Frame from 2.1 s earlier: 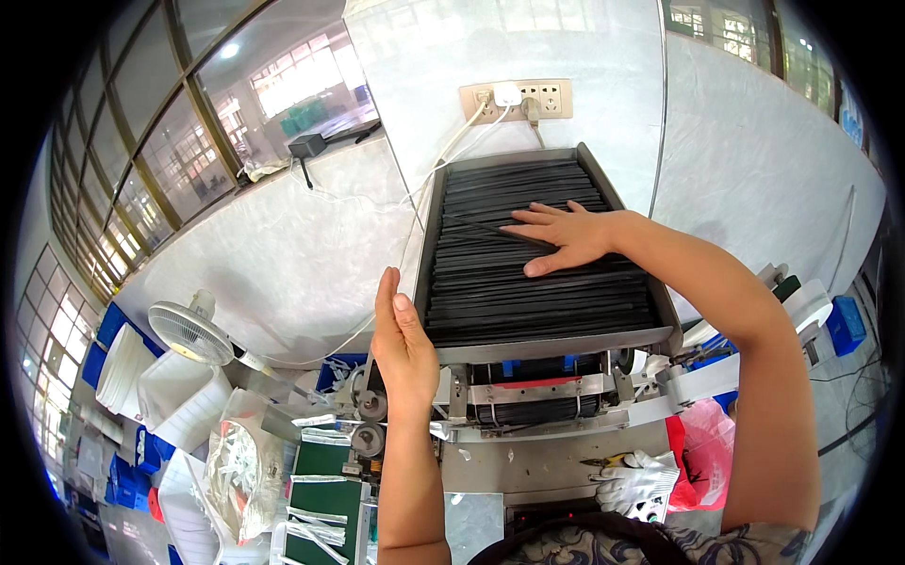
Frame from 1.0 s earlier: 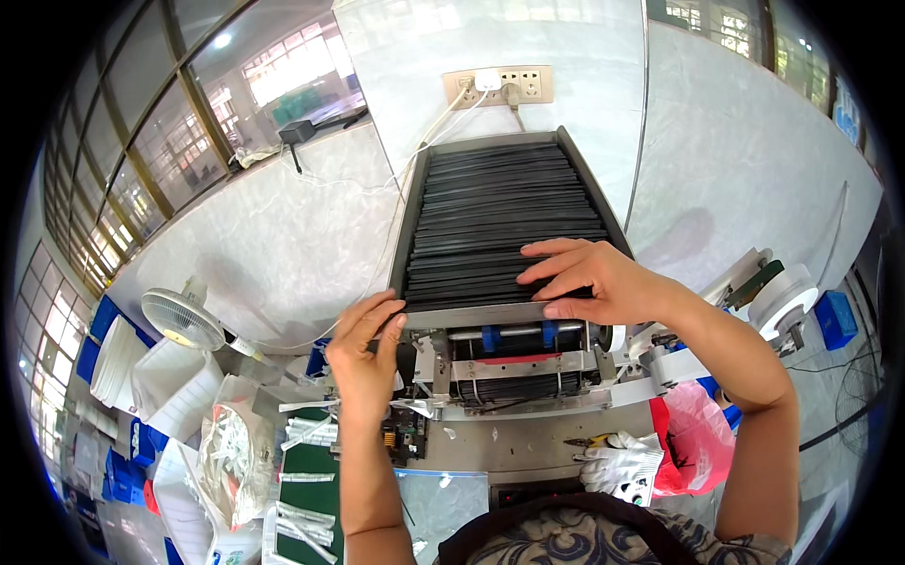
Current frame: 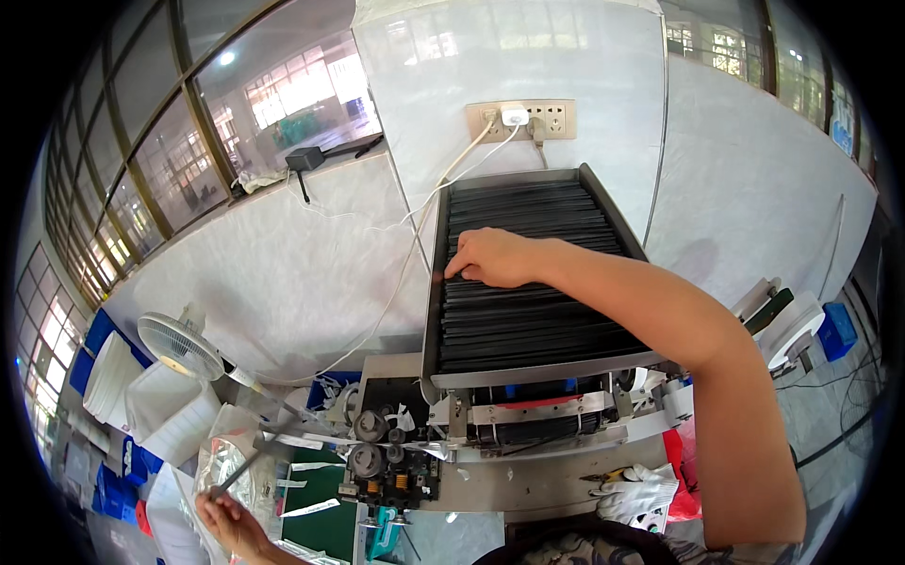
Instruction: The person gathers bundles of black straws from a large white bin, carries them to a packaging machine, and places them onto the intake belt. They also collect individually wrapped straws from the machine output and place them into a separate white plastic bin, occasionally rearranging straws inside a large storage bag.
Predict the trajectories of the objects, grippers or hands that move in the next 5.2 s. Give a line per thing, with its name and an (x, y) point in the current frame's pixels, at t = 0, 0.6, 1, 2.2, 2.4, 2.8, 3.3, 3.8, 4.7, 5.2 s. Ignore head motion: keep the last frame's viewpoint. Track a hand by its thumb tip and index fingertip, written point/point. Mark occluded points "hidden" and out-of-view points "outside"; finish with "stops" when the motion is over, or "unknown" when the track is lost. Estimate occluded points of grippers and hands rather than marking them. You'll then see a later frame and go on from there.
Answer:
pile of black straws: (534, 290) (534, 290) (534, 290) (527, 286) (537, 283) (555, 257) (553, 292) (553, 292) (553, 292) hidden
single black straw: (254, 456) (268, 474) (607, 470) hidden hidden hidden hidden hidden hidden hidden
single black straw: hidden (580, 224) (627, 473) hidden hidden hidden hidden hidden hidden hidden
left hand: (205, 506)/(205, 492) (230, 522)/(233, 511) (614, 478)/(614, 458) (462, 376)/(461, 367) (472, 369)/(472, 360) (488, 364)/(484, 366) (489, 466)/(491, 462) (512, 444)/(519, 443) (585, 537)/(581, 521) outside
right hand: (467, 274)/(453, 273) (544, 176)/(513, 156) (639, 492)/(643, 477) (544, 364)/(511, 291) (546, 300)/(516, 232) (546, 226)/(521, 192) (668, 279)/(664, 248) (558, 502)/(555, 500) (724, 459)/(733, 446) (503, 562)/(499, 555)

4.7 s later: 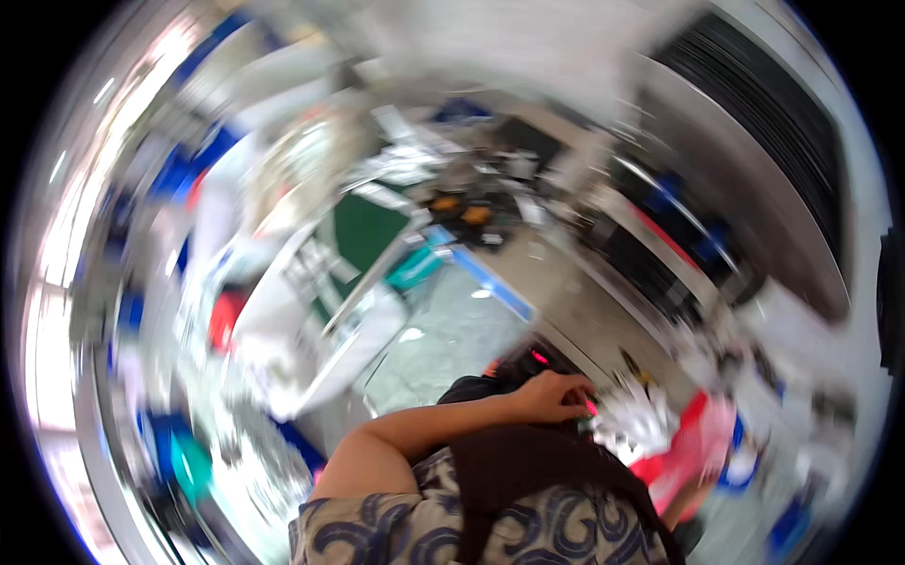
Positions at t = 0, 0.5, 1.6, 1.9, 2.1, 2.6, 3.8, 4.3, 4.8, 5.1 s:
bunch of white straw wrappers: hidden (292, 327) (295, 314) (292, 328) (296, 361) (285, 414) (287, 442) (290, 426) (304, 435) (296, 430)
handful of white straw wrappers: hidden hidden hidden hidden hidden hidden (314, 366) (315, 401) (317, 391) (315, 377)
left hand: (581, 411)/(590, 392) (316, 337)/(293, 350) (304, 309)/(307, 315) (302, 324)/(306, 324) (303, 363)/(308, 361) (289, 411)/(294, 410) (287, 439)/(291, 439) (293, 427)/(287, 430) (304, 435)/(301, 439) (297, 429)/(294, 433)
right hand: (703, 470)/(715, 468) (488, 373)/(490, 364) (319, 310)/(310, 303) (316, 321)/(313, 311) (309, 359)/(310, 353) (354, 342)/(359, 330) (320, 370)/(320, 364) (317, 398)/(319, 396) (316, 399)/(322, 396) (316, 387)/(318, 381)

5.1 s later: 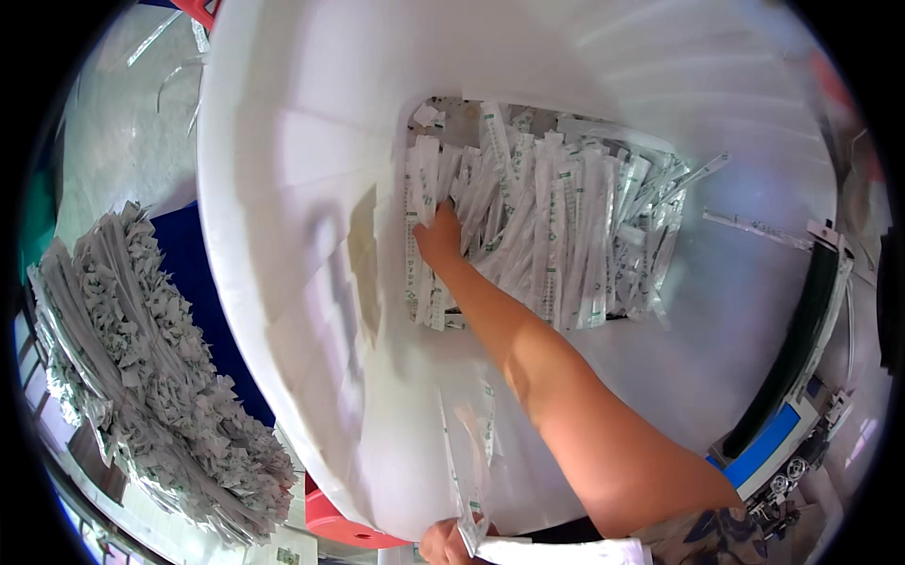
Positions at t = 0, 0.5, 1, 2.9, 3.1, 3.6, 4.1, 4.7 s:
bunch of white straw wrappers: (474, 516) (460, 502) (453, 451) (470, 462) (460, 455) (448, 459) (459, 467) (448, 465)
handful of white straw wrappers: (428, 198) (416, 189) (547, 116) (610, 268) (599, 297) (461, 279) (508, 249) (567, 262)
left hand: (479, 515)/(462, 522) (465, 517)/(435, 526) (446, 516)/(419, 528) (448, 491)/(435, 495) (445, 488)/(436, 486) (437, 493)/(427, 491) (447, 496)/(433, 492) (444, 494)/(431, 498)
right hand: (414, 226)/(426, 211) (431, 199)/(434, 194) (576, 89)/(574, 87) (619, 284)/(617, 272) (622, 314)/(620, 309) (498, 282)/(491, 271) (545, 233)/(538, 205) (597, 276)/(595, 275)

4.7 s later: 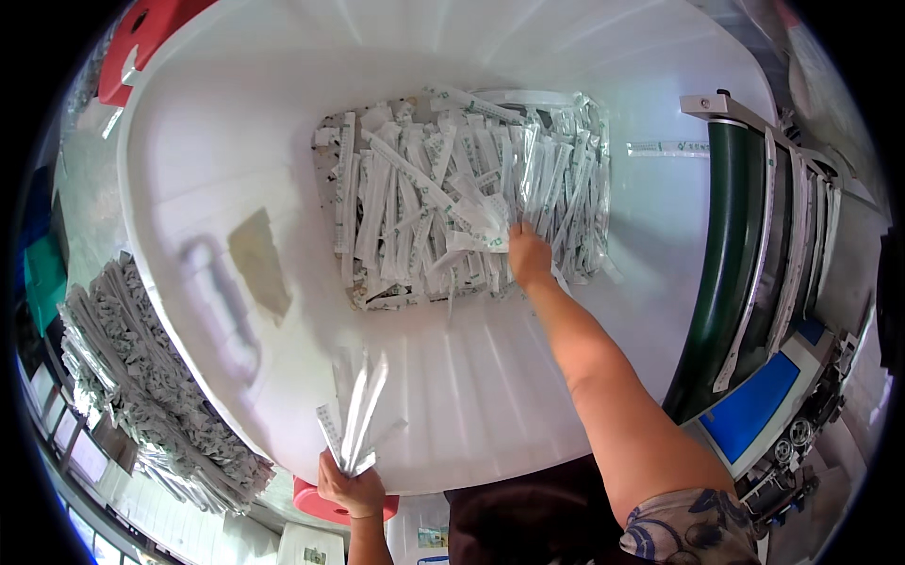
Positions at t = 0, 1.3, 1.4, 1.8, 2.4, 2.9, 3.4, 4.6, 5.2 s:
bunch of white straw wrappers: (355, 424) (378, 402) (381, 401) (351, 361) outside outside outside (771, 511) (844, 461)
handful of white straw wrappers: (484, 230) (429, 303) (431, 292) (489, 342) outside hidden hidden hidden hidden
left hand: (353, 449)/(340, 452) (361, 444)/(349, 437) (359, 445)/(348, 438) (350, 424)/(336, 413) outside outside outside (737, 538)/(737, 518) unknown
right hand: (517, 238)/(517, 237) (468, 322)/(458, 320) (469, 323)/(463, 315) (475, 380)/(478, 366) outside unknown

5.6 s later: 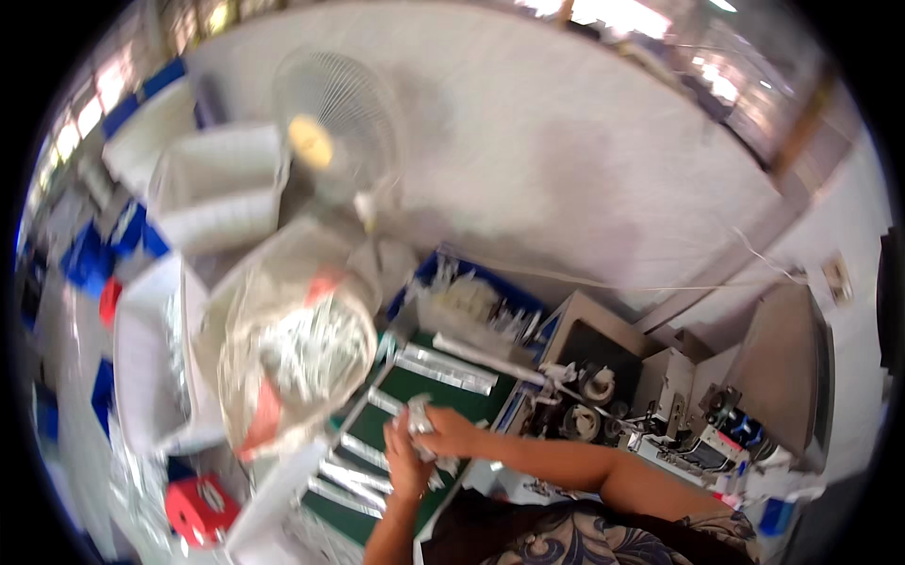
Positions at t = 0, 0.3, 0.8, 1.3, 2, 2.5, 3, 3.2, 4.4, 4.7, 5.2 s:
bunch of white straw wrappers: (421, 427) (309, 437) (291, 371) hidden hidden hidden hidden hidden hidden hidden hidden
woven sack with orange stripes: (297, 353) (297, 353) (301, 346) (313, 359) (337, 349) (323, 333) (314, 365) stops
left hand: (435, 449)/(407, 409) (312, 441)/(298, 436) (295, 384)/(277, 365) (379, 420)/(372, 409) (377, 437)/(370, 433) (351, 324)/(357, 325) (380, 363)/(384, 366) (340, 301)/(347, 305) outside outside (365, 488)/(343, 493)
right hand: (415, 438)/(411, 418) (389, 381)/(400, 390) (400, 343)/(401, 356) (407, 392)/(411, 408) (432, 340)/(432, 331) (431, 347)/(427, 351) (488, 477)/(480, 478) (516, 494)/(508, 490) (625, 562)/(638, 563) (613, 559)/(613, 558) (475, 513)/(478, 514)

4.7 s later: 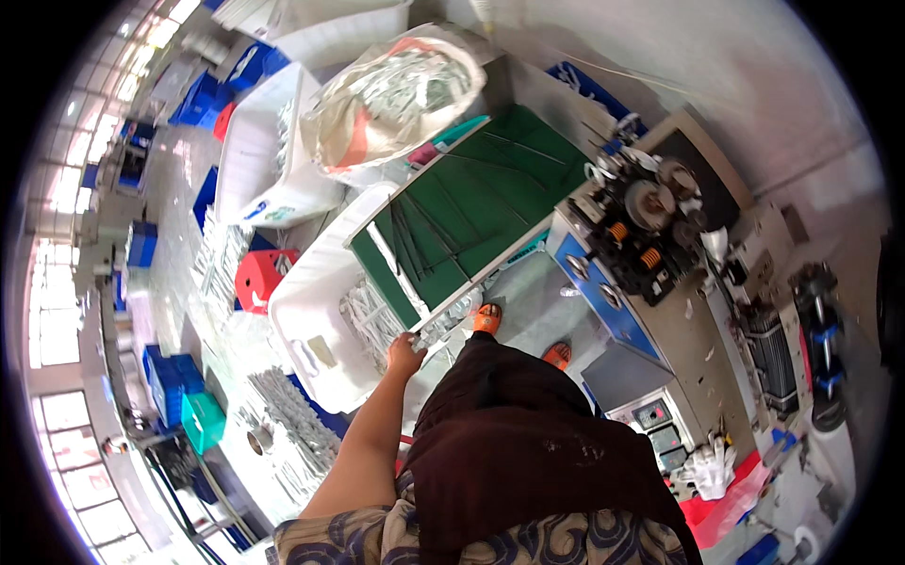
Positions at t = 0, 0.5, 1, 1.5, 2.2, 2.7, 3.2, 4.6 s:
bundle of black straws: (414, 243) (414, 243) (422, 222) (433, 215) (388, 217) (402, 219) (405, 220) (409, 216)
small bunch of black straws: hidden (471, 217) (472, 230) (462, 216) (456, 202) (491, 188) (524, 162) (522, 153)
left hand: (424, 349)/(410, 336) (413, 243)/(391, 247) (444, 226)/(419, 231) (450, 231)/(448, 232) (405, 216)/(389, 227) (410, 225)/(400, 230) stops
right hand: (634, 451)/(633, 451) (510, 290)/(514, 296) (483, 254)/(490, 263) (475, 225)/(482, 233) (463, 211)/(467, 205) (493, 192)/(495, 189) (511, 157)/(515, 153) (507, 131)/(518, 129)

